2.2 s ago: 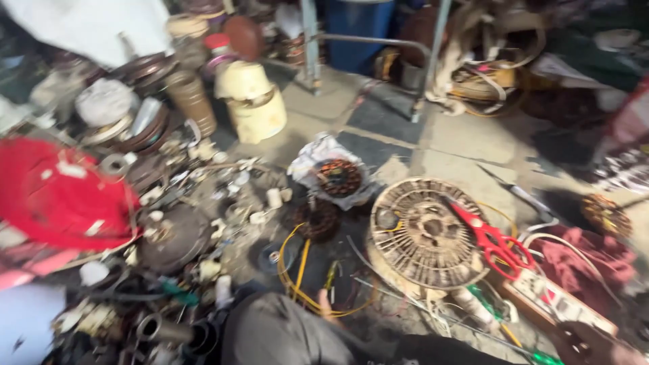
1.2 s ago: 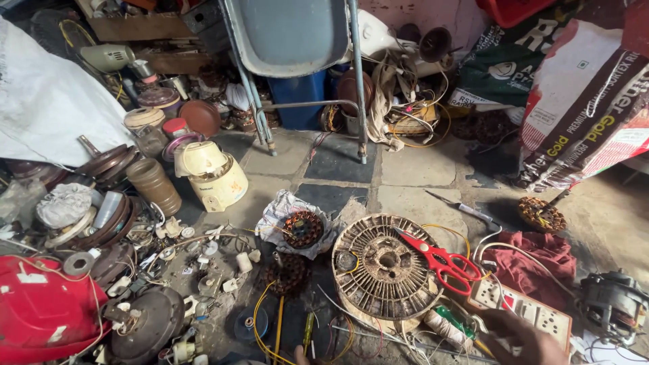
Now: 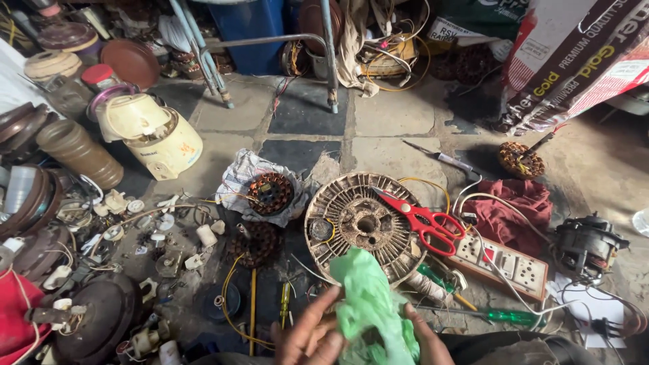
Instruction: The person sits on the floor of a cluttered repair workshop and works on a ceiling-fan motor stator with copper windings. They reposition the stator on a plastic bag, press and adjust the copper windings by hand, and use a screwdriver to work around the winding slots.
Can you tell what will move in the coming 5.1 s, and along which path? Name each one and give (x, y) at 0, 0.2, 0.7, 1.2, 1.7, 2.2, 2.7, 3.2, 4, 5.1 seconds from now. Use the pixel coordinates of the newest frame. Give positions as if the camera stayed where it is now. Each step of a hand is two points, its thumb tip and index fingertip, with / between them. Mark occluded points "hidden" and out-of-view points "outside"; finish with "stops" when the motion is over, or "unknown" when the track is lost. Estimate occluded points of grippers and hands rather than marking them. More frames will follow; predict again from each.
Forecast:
green plastic bag: (371, 309) (384, 312) (376, 312) (354, 308) (370, 321) (332, 311) (368, 314) (377, 270) (385, 255) (370, 294)
fan stator with bright copper windings: hidden hidden hidden (321, 349) outside (387, 332) (450, 258) (475, 253) (481, 236) (363, 261)
left hand: (328, 331)/(328, 304) (321, 320)/(311, 302) (346, 333)/(348, 322) (298, 315)/(293, 305) (308, 318)/(319, 316) (251, 282)/(253, 289) (341, 272)/(344, 259) (344, 256)/(346, 249) (382, 294)/(376, 274) (324, 258)/(325, 245)
right hand: (411, 309)/(389, 310) (409, 305)/(386, 302) (402, 311)/(381, 307) (346, 329)/(346, 298) (369, 341)/(367, 325) (419, 334)/(410, 301) (490, 274)/(472, 260) (513, 267)/(491, 255) (510, 251)/(497, 223) (426, 258)/(430, 234)

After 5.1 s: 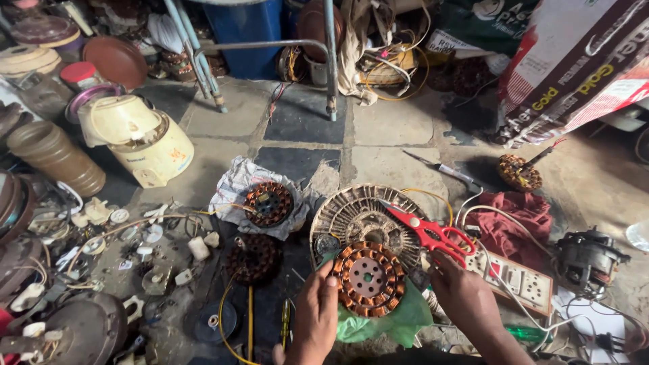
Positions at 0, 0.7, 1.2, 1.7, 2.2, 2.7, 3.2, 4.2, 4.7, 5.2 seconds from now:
left hand: (329, 275)/(328, 261) (340, 285)/(330, 264) (374, 280)/(381, 284) (370, 278)/(372, 276) outside/(359, 356) (380, 356)/(376, 344) (403, 360)/(396, 352) (392, 326)/(373, 282) (399, 309)/(387, 290) (394, 295)/(389, 293)
right hand: (431, 273)/(434, 248) (432, 262)/(436, 256) (464, 259)/(454, 265) (446, 266)/(439, 261) (412, 324)/(406, 307) (399, 336)/(387, 325) (415, 322)/(403, 313) outside/(393, 356) outside/(385, 360) outside/(385, 362)

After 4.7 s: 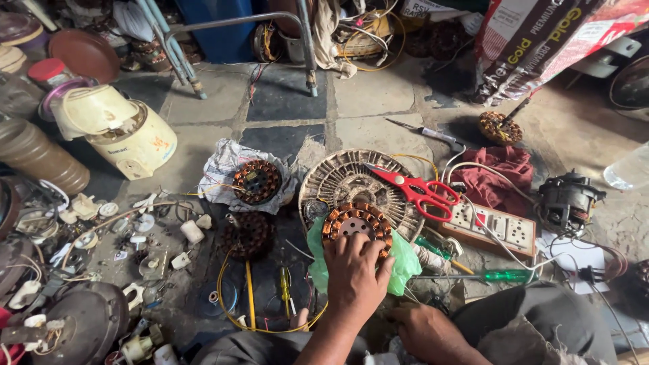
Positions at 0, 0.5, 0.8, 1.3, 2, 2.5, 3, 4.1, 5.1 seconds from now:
fan stator with bright copper windings: (357, 233) (357, 235) (358, 239) (361, 239) (364, 236) (365, 234) (367, 233) stops
left hand: (394, 260)/(380, 244) (387, 244)/(381, 243) (275, 209)/(275, 210) (334, 226)/(322, 226) (330, 221)/(329, 217) (332, 220)/(331, 216) (335, 217)/(334, 215) (334, 223)/(331, 215) (339, 225)/(335, 213)
right hand: (402, 328)/(386, 315) (402, 329)/(386, 316) (419, 315)/(403, 299) (412, 291)/(402, 271) (405, 257)/(396, 225) (380, 241)/(388, 233) (407, 216)/(408, 213) (402, 252)/(410, 238) (465, 265)/(455, 257)

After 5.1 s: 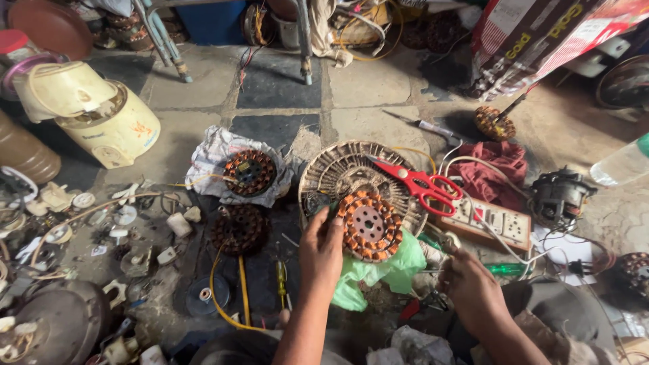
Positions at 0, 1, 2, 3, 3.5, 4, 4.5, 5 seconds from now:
yellow-handled screwdriver: (281, 282) hidden hidden hidden hidden (315, 267) (409, 271) (433, 204)
left hand: (338, 219)/(333, 206) (329, 231)/(323, 218) (365, 253)/(372, 250) (266, 275)/(262, 272) (279, 262)/(273, 257) (308, 256)/(321, 261) (398, 268)/(388, 270) (344, 239)/(341, 235)
right hand: (461, 259)/(451, 251) (425, 267)/(419, 261) (418, 268)/(412, 264) (395, 298)/(397, 283) (397, 303)/(389, 283) (389, 300)/(392, 290) (409, 293)/(393, 285) (420, 216)/(415, 213)

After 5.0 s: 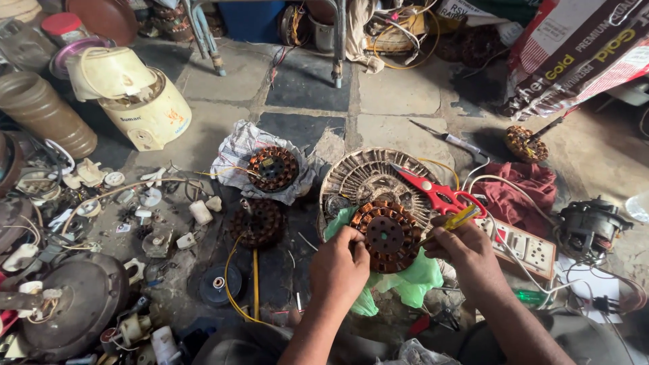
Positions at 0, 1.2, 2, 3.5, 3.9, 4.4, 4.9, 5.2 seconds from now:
fan stator with bright copper windings: (385, 236) (382, 236) (372, 234) (369, 232) (372, 233) (372, 233) (379, 235) (379, 235)
yellow-handled screwdriver: (456, 220) (482, 248) (459, 282) hidden (417, 291) (426, 303) stops
left hand: (361, 245)/(358, 240) (381, 260)/(397, 243) (376, 259)/(381, 254) (384, 242)/(376, 242) (369, 248)/(365, 246) (301, 239)/(299, 235) (364, 299)/(368, 283) (383, 307)/(387, 288)
right hand: (441, 231)/(436, 227) (481, 252)/(466, 248) (449, 284)/(442, 283) (409, 296)/(406, 288) (416, 289)/(414, 278) (388, 242)/(391, 231) (396, 321)/(395, 299) (392, 329)/(392, 312)

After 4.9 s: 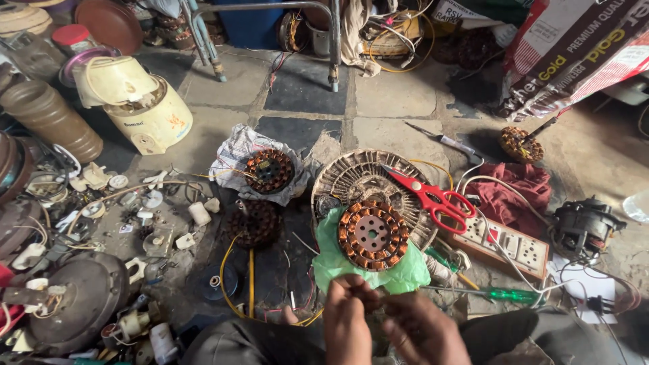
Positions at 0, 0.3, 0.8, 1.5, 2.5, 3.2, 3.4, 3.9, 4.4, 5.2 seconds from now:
fan stator with bright copper windings: (372, 235) (372, 235) (374, 235) (388, 234) (391, 235) (392, 234) (399, 236) (405, 238) stops
left hand: (357, 298)/(361, 282) (376, 306)/(380, 287) (339, 205)/(332, 206) (374, 222)/(353, 207) (375, 219)/(363, 201) (382, 227)/(365, 199) (389, 235)/(377, 200) (399, 242)/(388, 205) stops
right hand: (387, 319)/(387, 298) (385, 328)/(385, 311) (461, 292)/(457, 280) (464, 292)/(462, 278) (422, 250)/(423, 240) (442, 243)/(438, 239) (453, 257)/(449, 247) (438, 259)/(437, 250) (428, 253)/(426, 254) (468, 263)/(468, 261)

